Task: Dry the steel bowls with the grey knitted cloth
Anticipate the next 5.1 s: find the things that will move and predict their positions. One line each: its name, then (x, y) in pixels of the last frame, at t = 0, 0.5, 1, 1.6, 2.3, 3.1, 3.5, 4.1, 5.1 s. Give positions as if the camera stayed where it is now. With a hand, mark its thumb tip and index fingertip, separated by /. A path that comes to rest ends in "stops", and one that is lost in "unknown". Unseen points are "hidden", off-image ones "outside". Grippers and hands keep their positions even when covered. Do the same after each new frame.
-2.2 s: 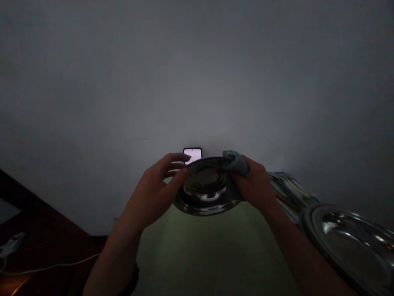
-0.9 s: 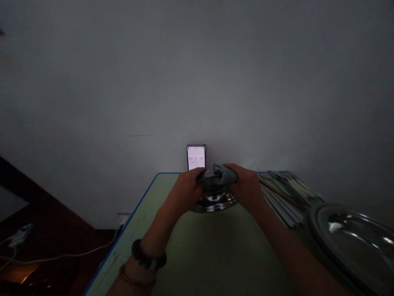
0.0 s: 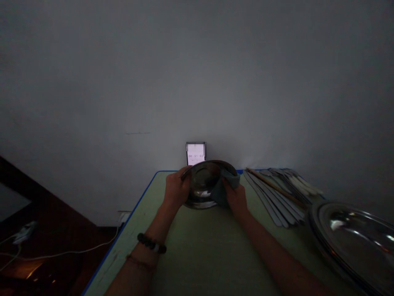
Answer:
small steel bowl: (208, 184) (210, 183) (214, 185) (210, 181) (211, 193) (208, 182) (215, 176) (212, 189) (215, 180)
grey knitted cloth: (225, 186) (232, 165) (221, 172) (228, 185) (219, 173) (228, 183) (237, 177) (221, 171) (236, 175)
left hand: (190, 172)/(193, 167) (198, 174)/(196, 154) (203, 181)/(210, 169) (193, 173)/(199, 166) (208, 181)/(211, 171) (190, 173)/(194, 168) (199, 177)/(199, 172) (205, 177)/(210, 170) (200, 178)/(201, 177)
right hand: (223, 178)/(221, 183) (230, 170)/(223, 162) (231, 176)/(215, 164) (225, 175)/(223, 179) (229, 178)/(214, 168) (226, 176)/(222, 179) (233, 170)/(231, 171) (227, 175)/(215, 166) (231, 169)/(232, 167)

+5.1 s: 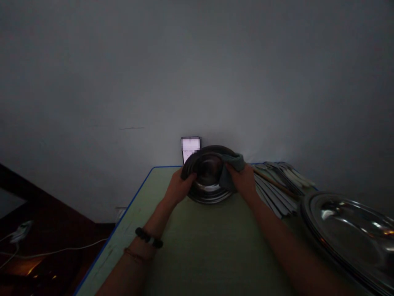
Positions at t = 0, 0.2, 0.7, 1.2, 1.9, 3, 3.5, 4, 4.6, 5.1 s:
small steel bowl: (210, 174) (214, 175) (212, 197) (206, 151) (212, 185) (209, 176) (212, 183) (209, 180) (199, 191) (205, 194)
grey knitted cloth: (231, 169) (236, 160) (215, 160) (228, 161) (226, 153) (229, 151) (228, 158) (229, 169) (232, 165) (194, 185)
left hand: (194, 173)/(195, 172) (196, 175)/(200, 168) (192, 180)/(201, 183) (194, 160)/(196, 154) (202, 161)/(208, 156) (196, 169)/(201, 157) (202, 170)/(204, 169) (198, 182)/(201, 178) (181, 190)/(189, 186) (181, 192)/(182, 181)
right hand: (226, 163)/(227, 162) (229, 157)/(232, 154) (219, 164)/(217, 155) (226, 157)/(225, 155) (227, 157)/(230, 155) (230, 158)/(227, 154) (228, 162)/(229, 158) (229, 168)/(236, 163) (245, 155)/(227, 154) (202, 171)/(207, 160)

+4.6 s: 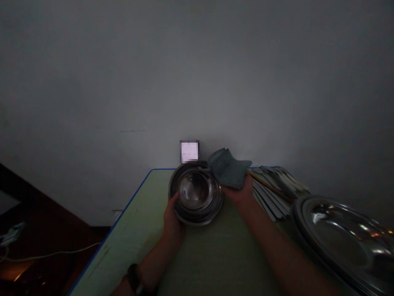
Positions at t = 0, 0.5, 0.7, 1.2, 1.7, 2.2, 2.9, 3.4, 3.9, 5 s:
small steel bowl: (196, 193) (201, 196) (199, 197) (204, 195) (208, 197) (196, 189) (202, 200) (193, 193) (197, 197) (193, 192)
grey knitted cloth: (228, 169) (191, 187) (191, 190) (196, 182) (198, 182) (186, 185) (204, 187) (184, 200) (209, 189) (199, 203)
left hand: (179, 192)/(186, 189) (178, 194)/(180, 183) (176, 194)/(181, 185) (178, 191)/(184, 182) (180, 191)/(192, 184) (170, 192)/(174, 178) (175, 191)/(183, 188) (165, 190)/(179, 185) (171, 190)/(179, 183) (160, 187)/(175, 181)
right hand: (241, 159)/(223, 157) (199, 174)/(204, 163) (195, 185)/(198, 173) (187, 192)/(189, 178) (191, 193)/(197, 176) (177, 200)/(175, 184) (198, 199)/(197, 181) (180, 215)/(172, 201) (200, 204)/(201, 186) (196, 230)/(198, 224)

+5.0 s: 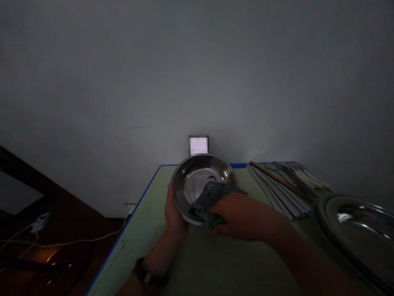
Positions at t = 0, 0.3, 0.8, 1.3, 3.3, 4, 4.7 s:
small steel bowl: (204, 188) (198, 170) (201, 160) (198, 142) (234, 174) (208, 156) (214, 173)
grey knitted cloth: (212, 200) (229, 157) (223, 156) (198, 171) (229, 166) (204, 177) (241, 159)
left hand: (171, 183)/(185, 177) (164, 160)/(182, 156) (187, 135)/(198, 136) (166, 129)/(177, 128) (207, 144)/(221, 147) (175, 135)/(193, 142) (182, 148)/(193, 167)
right hand: (210, 227)/(211, 221) (220, 179)/(217, 164) (213, 181)/(211, 159) (197, 183)/(183, 167) (217, 169)/(220, 149) (199, 199)/(189, 177) (240, 168)/(236, 175)

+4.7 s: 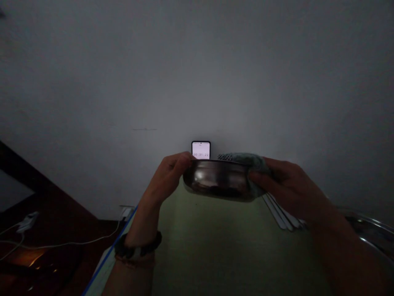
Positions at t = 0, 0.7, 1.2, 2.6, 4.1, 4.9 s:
small steel bowl: (220, 179) (203, 194) (207, 201) (212, 202) (208, 203) (217, 163)
grey knitted cloth: (247, 167) (210, 172) (229, 184) (239, 188) (241, 196) (257, 175)
left hand: (191, 153)/(199, 172) (201, 168)/(205, 178) (212, 169)/(204, 187) (212, 168)/(212, 184) (215, 169)/(209, 187) (183, 144)/(192, 149)
right hand: (247, 175)/(242, 182) (220, 180)/(208, 165) (223, 169)/(223, 178) (236, 173)/(228, 178) (222, 175)/(219, 181) (240, 164)/(235, 157)

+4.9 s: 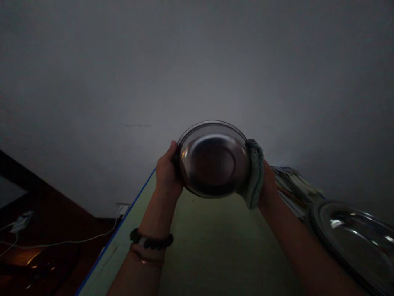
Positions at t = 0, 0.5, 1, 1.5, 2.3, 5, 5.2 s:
small steel bowl: (213, 160) (213, 193) (208, 201) (207, 201) (206, 200) (207, 154) (206, 171)
grey knitted cloth: (254, 172) (243, 183) (236, 189) (236, 188) (237, 191) hidden hidden
left hand: (177, 140)/(187, 146) (201, 158)/(205, 170) (209, 165)/(208, 180) (209, 165)/(209, 180) (209, 164)/(210, 179) (176, 140)/(185, 145) (196, 144)/(198, 159)
right hand: (236, 161)/(231, 153) (231, 160)/(227, 169) (222, 167)/(222, 179) (221, 169)/(220, 172) (225, 167)/(217, 167) unknown

